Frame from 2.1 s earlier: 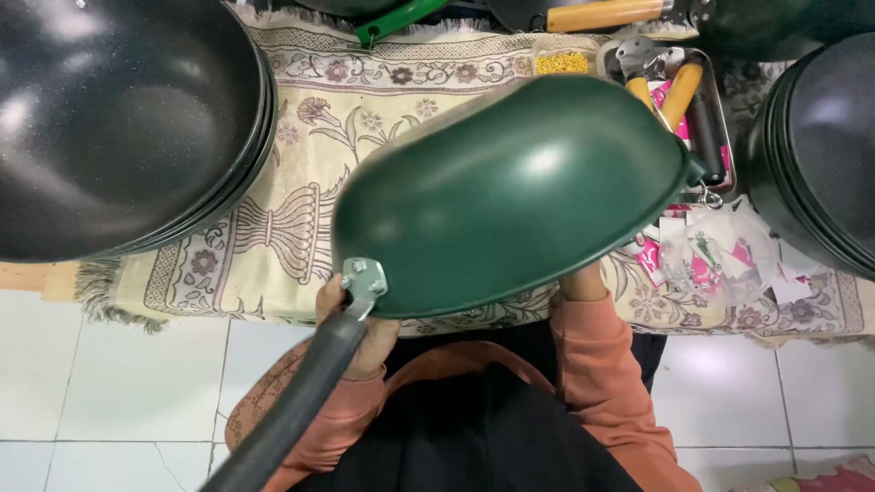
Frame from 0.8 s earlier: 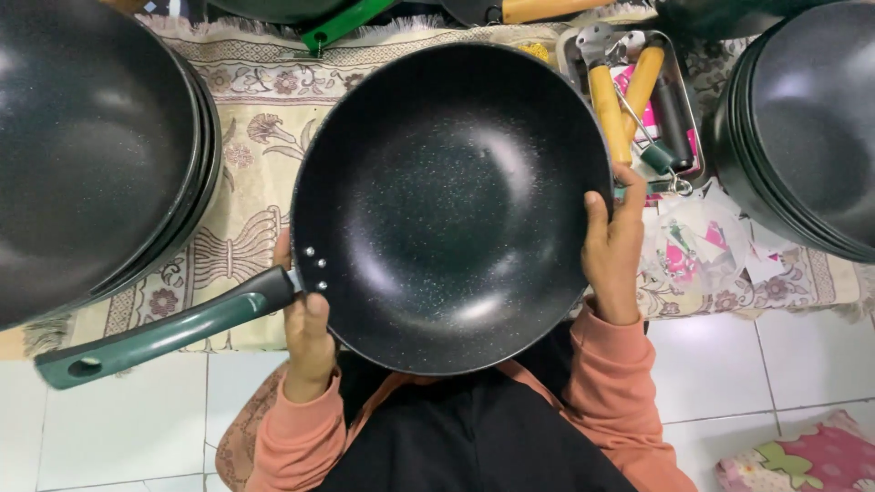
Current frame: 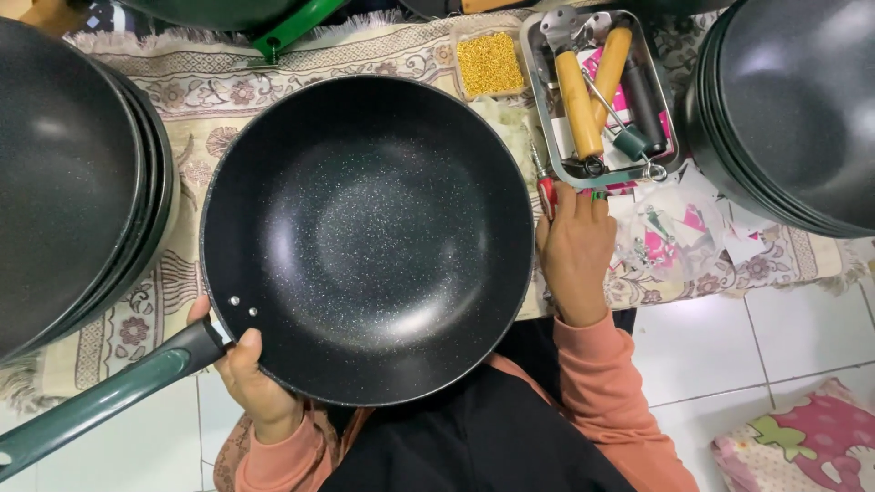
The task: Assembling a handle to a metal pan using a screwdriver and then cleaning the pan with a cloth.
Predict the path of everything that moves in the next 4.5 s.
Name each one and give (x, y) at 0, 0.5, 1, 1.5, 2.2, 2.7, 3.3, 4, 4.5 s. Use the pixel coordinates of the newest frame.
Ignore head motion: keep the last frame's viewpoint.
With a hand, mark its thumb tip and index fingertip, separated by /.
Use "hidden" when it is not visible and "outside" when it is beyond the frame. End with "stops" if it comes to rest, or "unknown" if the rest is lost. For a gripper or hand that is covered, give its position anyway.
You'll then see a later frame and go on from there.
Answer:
green wok with black interior and green handle: (366, 241) (411, 231) (467, 231) (475, 236) (476, 233) (485, 230) (483, 228) (476, 229) (475, 229)
stars-and-stripes screwdriver: (547, 193) (623, 235) (550, 216) (510, 215) (420, 235) (418, 238) (419, 230) stops
left hand: (249, 336)/(204, 296) (273, 284)/(246, 240) (339, 255)/(314, 212) (337, 264)/(322, 231) (306, 275)/(315, 234) (344, 244)/(328, 225) (344, 238)/(333, 221) (334, 236)/(327, 221) (327, 233)/(321, 219)
right hand: (546, 216)/(558, 190) (629, 261)/(641, 227) (570, 234)/(573, 211) (533, 229)/(532, 205) (448, 245)/(438, 225) (455, 258)/(441, 218) (468, 242)/(464, 203) (455, 241)/(462, 207) (454, 235)/(461, 208)

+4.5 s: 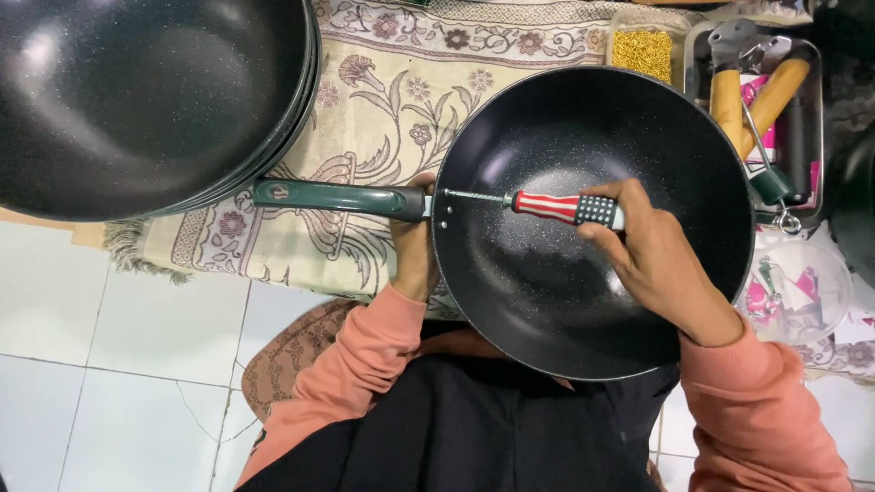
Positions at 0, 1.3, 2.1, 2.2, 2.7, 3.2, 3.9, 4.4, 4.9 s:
stars-and-stripes screwdriver: (537, 204) (539, 220) (540, 219) (540, 215) (539, 215) (538, 214) (540, 214) (545, 223) (534, 232)
left hand: (443, 184)/(440, 169) (441, 211)/(431, 187) (442, 211)/(430, 189) (441, 211)/(430, 188) (440, 208)/(428, 185) (442, 211)/(430, 183) (443, 210)/(430, 183) (422, 222)/(423, 195) (433, 224)/(424, 193)
right hand: (581, 222)/(594, 197) (580, 244)/(581, 212) (597, 251)/(596, 211) (602, 226)/(595, 210) (591, 235)/(588, 201) (593, 241)/(602, 194) (593, 241)/(598, 202) (591, 245)/(582, 209) (579, 253)/(569, 217)

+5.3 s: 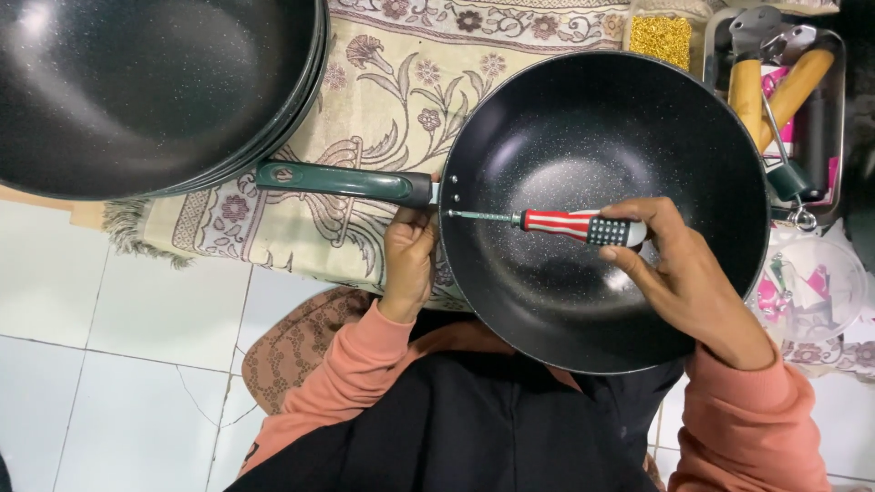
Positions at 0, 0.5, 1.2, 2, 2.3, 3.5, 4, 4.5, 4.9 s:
left hand: (443, 214)/(432, 180) (441, 212)/(431, 185) (443, 211)/(432, 181) (426, 205)/(419, 176) stops
right hand: (608, 253)/(611, 211) (611, 235)/(608, 192) (616, 220)/(611, 194) (603, 224)/(599, 204) (608, 233)/(602, 193) (596, 235)/(602, 185) (596, 231)/(600, 189) (595, 235)/(596, 198) (591, 238)/(594, 190)

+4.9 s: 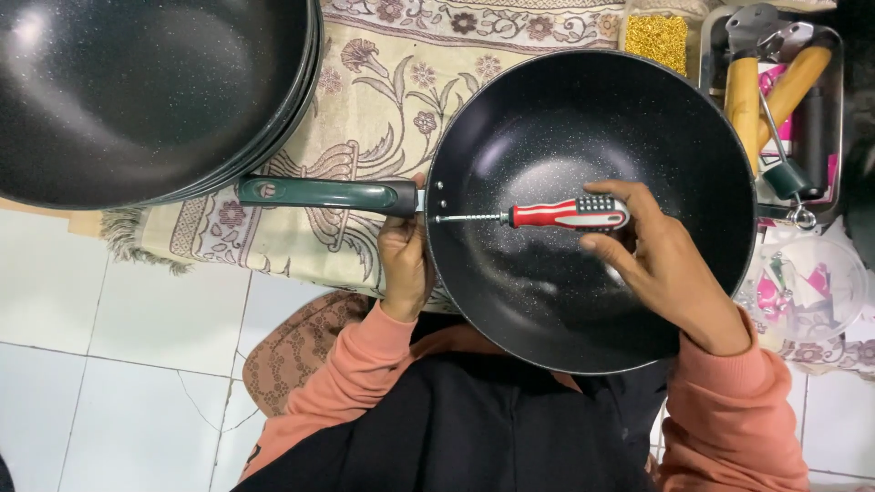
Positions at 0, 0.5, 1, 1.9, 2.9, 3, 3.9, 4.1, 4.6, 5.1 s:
green wok with black interior and green handle: (591, 212) (589, 213) (590, 212) (507, 217) (489, 211) (486, 212) (515, 144) (509, 134) (470, 107) (473, 77)
stars-and-stripes screwdriver: (535, 215) (532, 222) (533, 220) (750, 205) (664, 183) stops
left hand: (426, 213)/(416, 179) (425, 214)/(416, 181) (426, 214)/(416, 182) (369, 258)/(358, 251) (357, 275)/(330, 253) (353, 281)/(330, 257) (540, 349)/(580, 327) (561, 362)/(606, 325) (577, 280)/(627, 269) (573, 257)/(605, 253)
right hand: (585, 241)/(589, 192) (581, 248)/(591, 196) (576, 246)/(580, 207) (800, 259)/(823, 224) (686, 254)/(688, 218) (659, 283)/(681, 226) (657, 225)/(700, 178) (650, 219)/(692, 170) (621, 187)/(652, 131) (614, 201)/(641, 138)

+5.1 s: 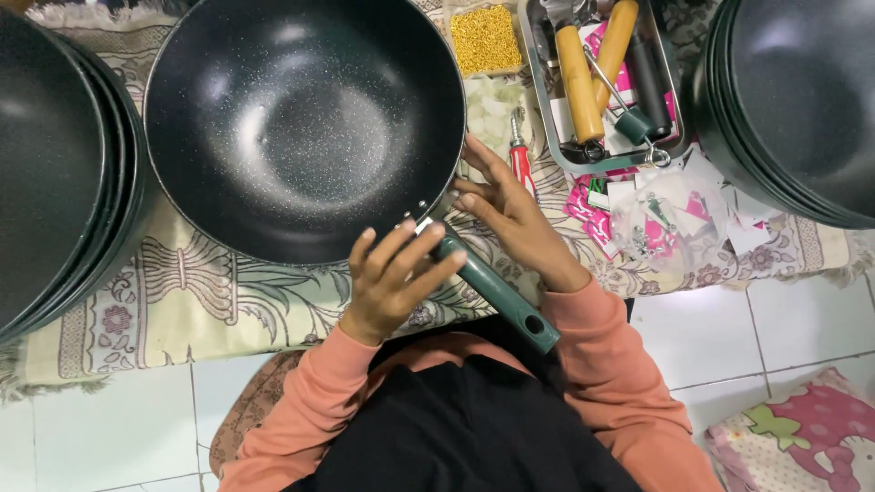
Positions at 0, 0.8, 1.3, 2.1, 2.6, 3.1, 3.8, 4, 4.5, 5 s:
pink and white paper tag: hidden hidden hidden hidden hidden hidden hidden hidden (605, 209) (531, 211)
tiny gold safety pin: hidden hidden hidden (498, 59) (531, 138) (544, 194) hidden hidden hidden hidden
left hand: (442, 266)/(466, 254) (522, 140)/(498, 91) (521, 141)/(497, 92) (507, 115)/(475, 62) (515, 162)/(526, 160) (508, 219)/(511, 208) (497, 205)/(502, 193) (498, 206)/(504, 196) (499, 205)/(507, 196) (512, 212)/(515, 194)
right hand: (468, 201)/(471, 136) (515, 60)/(515, 55) (496, 64)/(502, 57) (513, 55)/(507, 55) (539, 139)/(538, 134) (555, 199)/(549, 196) (594, 232)/(603, 223) (585, 237)/(605, 223) (598, 213)/(608, 219) (544, 196)/(539, 194)

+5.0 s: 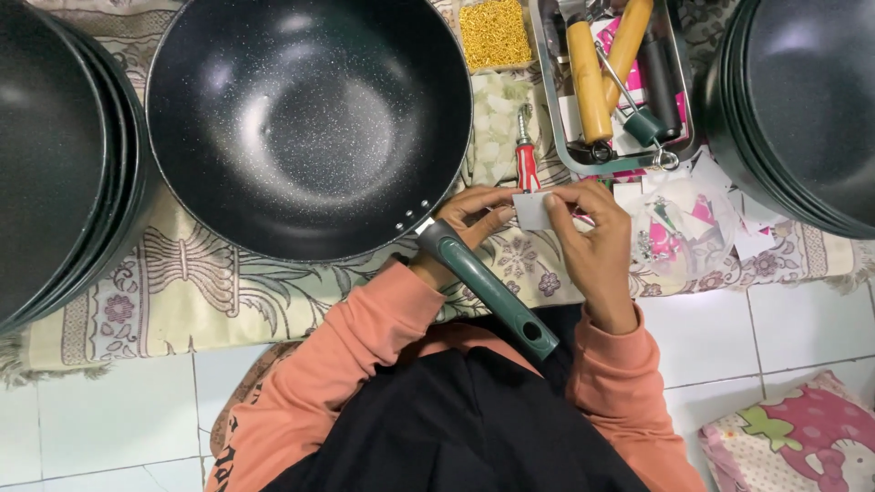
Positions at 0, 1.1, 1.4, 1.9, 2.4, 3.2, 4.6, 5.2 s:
pink and white paper tag: (533, 210) (512, 208) (510, 214) (474, 229) (423, 250) (495, 216) (485, 225) (490, 226)
tiny gold safety pin: hidden (526, 193) (543, 186) (545, 185) (530, 184) (515, 201) hidden hidden
left hand: (514, 211)/(518, 193) (510, 202)/(514, 194) (508, 207)/(509, 178) (484, 274)/(504, 239) (412, 243)/(429, 219) (501, 216)/(503, 203) (477, 216)/(485, 182) (480, 226)/(477, 192)
right hand: (548, 196)/(542, 193) (535, 200)/(530, 187) (555, 190)/(550, 182) (557, 188)/(552, 182) (535, 188)/(536, 181) (519, 204)/(522, 190) (490, 218)/(495, 205) (506, 210)/(503, 201)

